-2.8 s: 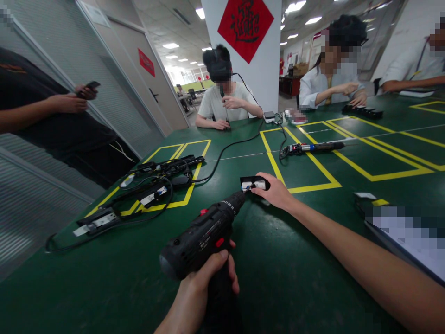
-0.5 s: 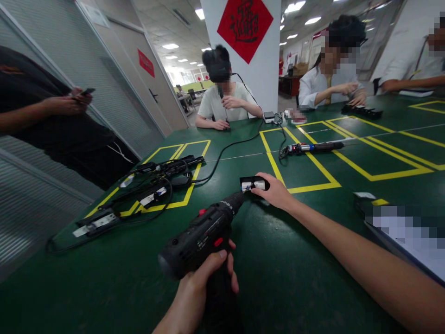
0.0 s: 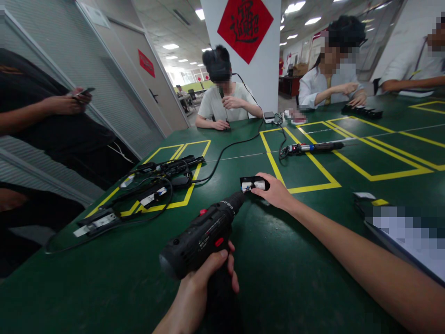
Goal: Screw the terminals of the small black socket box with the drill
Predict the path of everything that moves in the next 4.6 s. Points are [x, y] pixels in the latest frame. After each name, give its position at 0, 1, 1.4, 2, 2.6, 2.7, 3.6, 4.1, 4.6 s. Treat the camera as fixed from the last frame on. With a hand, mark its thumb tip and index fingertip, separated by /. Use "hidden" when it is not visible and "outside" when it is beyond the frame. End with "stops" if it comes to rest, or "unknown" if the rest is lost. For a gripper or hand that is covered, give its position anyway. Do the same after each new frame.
black cordless drill with red buttons: [205, 238] [204, 237] [204, 237] [204, 237] [204, 237] [204, 237] [203, 237] [191, 246] [195, 249]
left hand: [210, 247]/[216, 247] [210, 247]/[215, 248] [209, 247]/[215, 249] [209, 247]/[217, 247] [210, 246]/[217, 245] [211, 246]/[218, 245] [206, 248]/[218, 244] [194, 257]/[206, 248] [198, 262]/[208, 252]

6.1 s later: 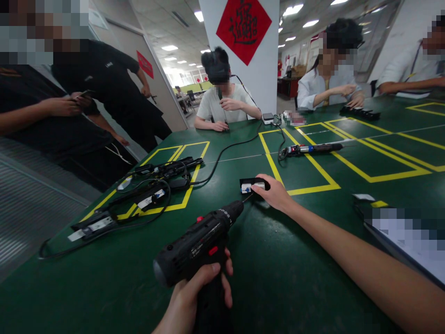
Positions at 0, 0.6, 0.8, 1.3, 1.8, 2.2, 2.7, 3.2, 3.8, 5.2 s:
black cordless drill with red buttons: [201, 247] [203, 245] [202, 245] [202, 245] [201, 245] [202, 245] [201, 244] [202, 245] [205, 239] [212, 236]
left hand: [203, 258]/[212, 253] [204, 256]/[213, 254] [203, 257]/[212, 254] [202, 256]/[213, 250] [204, 257]/[212, 249] [204, 257]/[212, 249] [205, 256]/[212, 251] [203, 254]/[213, 250] [207, 249]/[215, 248] [215, 248]/[219, 247]

